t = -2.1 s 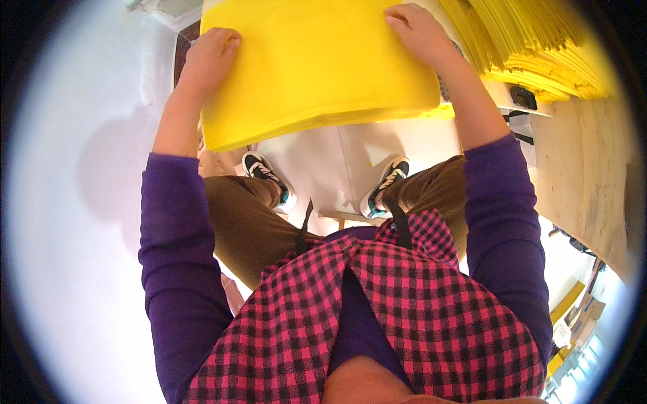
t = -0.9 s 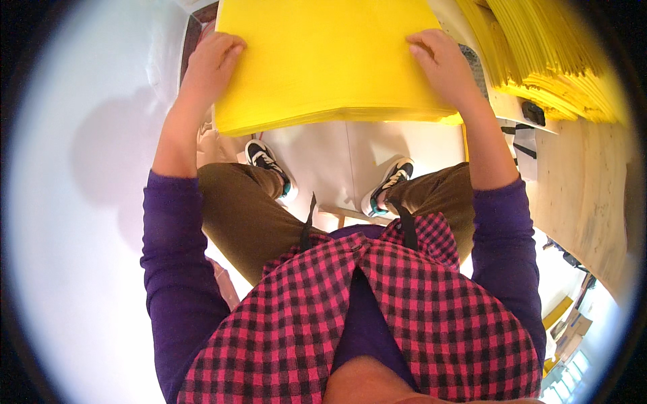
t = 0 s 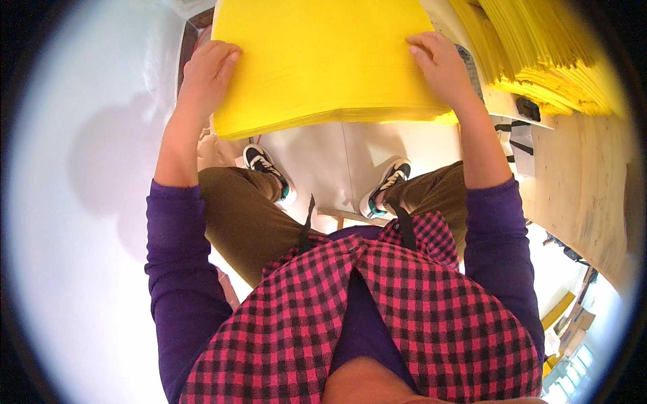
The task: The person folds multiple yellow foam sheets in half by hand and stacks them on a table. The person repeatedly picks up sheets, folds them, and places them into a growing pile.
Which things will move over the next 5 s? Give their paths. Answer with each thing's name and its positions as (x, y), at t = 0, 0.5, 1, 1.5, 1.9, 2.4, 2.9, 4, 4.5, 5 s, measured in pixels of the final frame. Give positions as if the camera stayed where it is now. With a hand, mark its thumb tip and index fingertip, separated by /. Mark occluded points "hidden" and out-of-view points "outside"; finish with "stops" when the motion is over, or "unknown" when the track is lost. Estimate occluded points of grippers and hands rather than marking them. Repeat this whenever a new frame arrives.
stack of yellow sheets: (328, 57) (330, 55) (334, 48) (334, 48) (339, 41) (337, 47) (358, 34) (348, 33) (345, 29) (341, 30)
left hand: (236, 52)/(236, 48) (232, 56)/(236, 49) (250, 84)/(252, 68) (250, 85)/(252, 65) (221, 54)/(218, 38) (200, 66)/(213, 57) (277, 40)/(279, 22) (394, 69)/(394, 43) stops
right hand: (414, 48)/(414, 40) (425, 47)/(425, 35) (448, 78)/(449, 66) (441, 81)/(443, 69) (445, 85)/(448, 71) (443, 86)/(444, 74) (452, 107)/(450, 94) (424, 78)/(426, 63) (427, 74)/(422, 64) (429, 75)/(420, 63)

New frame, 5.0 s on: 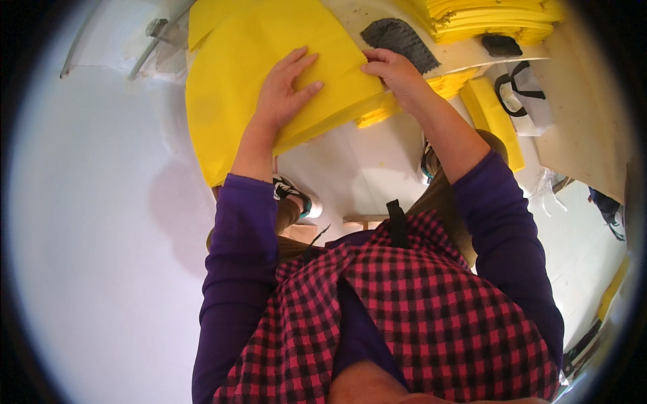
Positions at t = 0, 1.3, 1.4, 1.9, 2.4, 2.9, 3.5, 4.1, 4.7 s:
left hand: (321, 84)/(314, 57) (322, 87)/(314, 58) (320, 86)/(313, 58) (306, 72)/(306, 60) (304, 71)/(306, 59) (305, 70)/(307, 56) (306, 71)/(307, 56) (306, 71)/(309, 56) (310, 74)/(311, 57)
right hand: (362, 67)/(357, 58) (349, 45)/(346, 38) (342, 40)/(340, 34) (390, 46)/(396, 42) (395, 45)/(396, 43) (363, 60)/(362, 57) (358, 49)/(359, 47) (350, 38)/(351, 37) (342, 32)/(343, 29)

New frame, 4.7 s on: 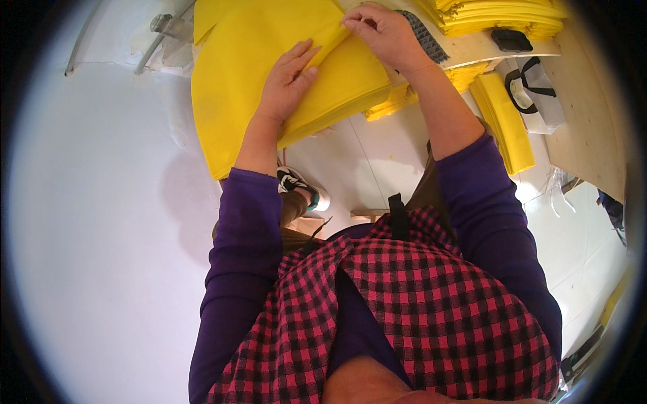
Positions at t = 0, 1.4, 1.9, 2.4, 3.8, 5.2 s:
right hand: (346, 25)/(347, 21) (364, 43)/(364, 40) (363, 45)/(364, 41) (363, 44)/(366, 42) (367, 58)/(366, 50) (355, 49)/(359, 48)

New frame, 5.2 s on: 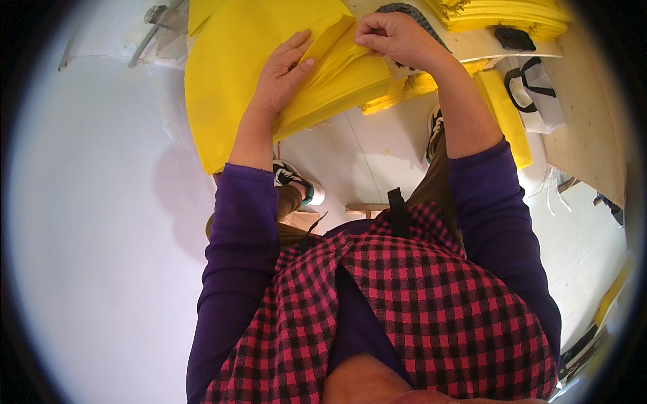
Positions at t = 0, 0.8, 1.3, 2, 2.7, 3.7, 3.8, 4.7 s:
right hand: (356, 41)/(360, 40) (357, 38)/(363, 39) (357, 40)/(363, 40) (355, 36)/(358, 36) (344, 26)/(346, 26) (402, 44)/(408, 42) (403, 47)/(408, 44) (367, 47)/(371, 44)

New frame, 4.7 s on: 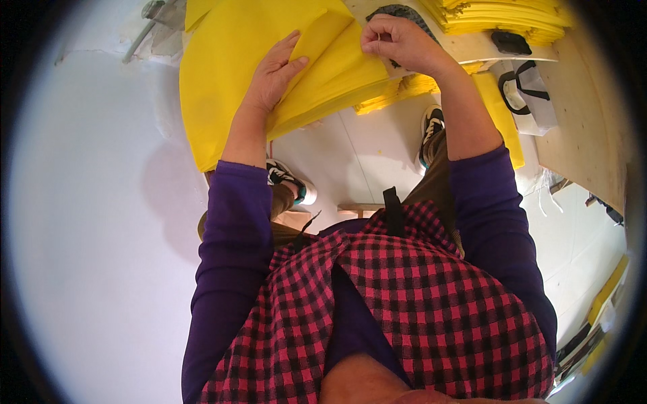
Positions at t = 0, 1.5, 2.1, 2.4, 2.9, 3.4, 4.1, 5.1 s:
stack of yellow sheets: (258, 63) (260, 59) (262, 53) (260, 62) (262, 55) (250, 64) (251, 83) (255, 82)
left hand: (304, 60)/(305, 39) (312, 69)/(314, 44) (314, 73)/(317, 48) (312, 72)/(314, 45) (203, 142)/(195, 117) (184, 144)/(182, 135) (205, 152)/(179, 124) (197, 136)/(199, 127)
right hand: (365, 47)/(369, 44) (359, 14)/(341, 21) (350, 38)/outside (345, 45)/(340, 32) (347, 34)/(344, 28) (368, 35)/(359, 28) (369, 41)/(366, 34) (371, 29)/(369, 19)

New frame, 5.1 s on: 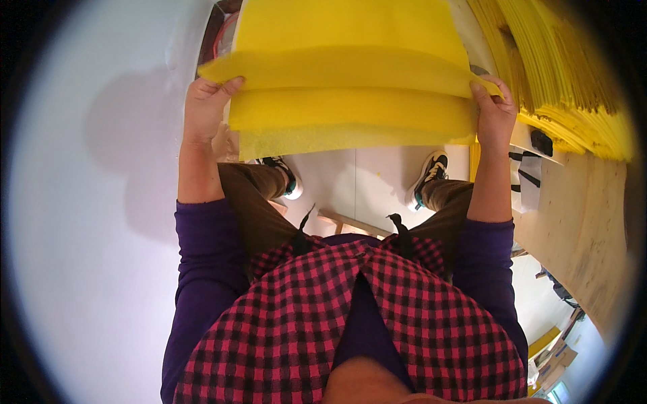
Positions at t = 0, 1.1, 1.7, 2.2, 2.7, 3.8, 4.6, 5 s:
stack of yellow sheets: (349, 59) (350, 65) (352, 58) (351, 56) (352, 55) (354, 53) (354, 47) (350, 44)
left hand: (237, 77)/(243, 68) (249, 83)/(239, 46) (240, 77)/(248, 67) (245, 64)/(245, 56) (241, 62)/(244, 61) (249, 72)/(242, 80) (254, 68)/(247, 74) (238, 59)/(233, 56)
right hand: (472, 83)/(476, 75) (459, 100)/(462, 67) (473, 85)/(473, 75) (469, 73)/(464, 69) (469, 69)/(462, 67) (458, 76)/(471, 67) (333, 80)/(354, 41) (412, 78)/(436, 50)

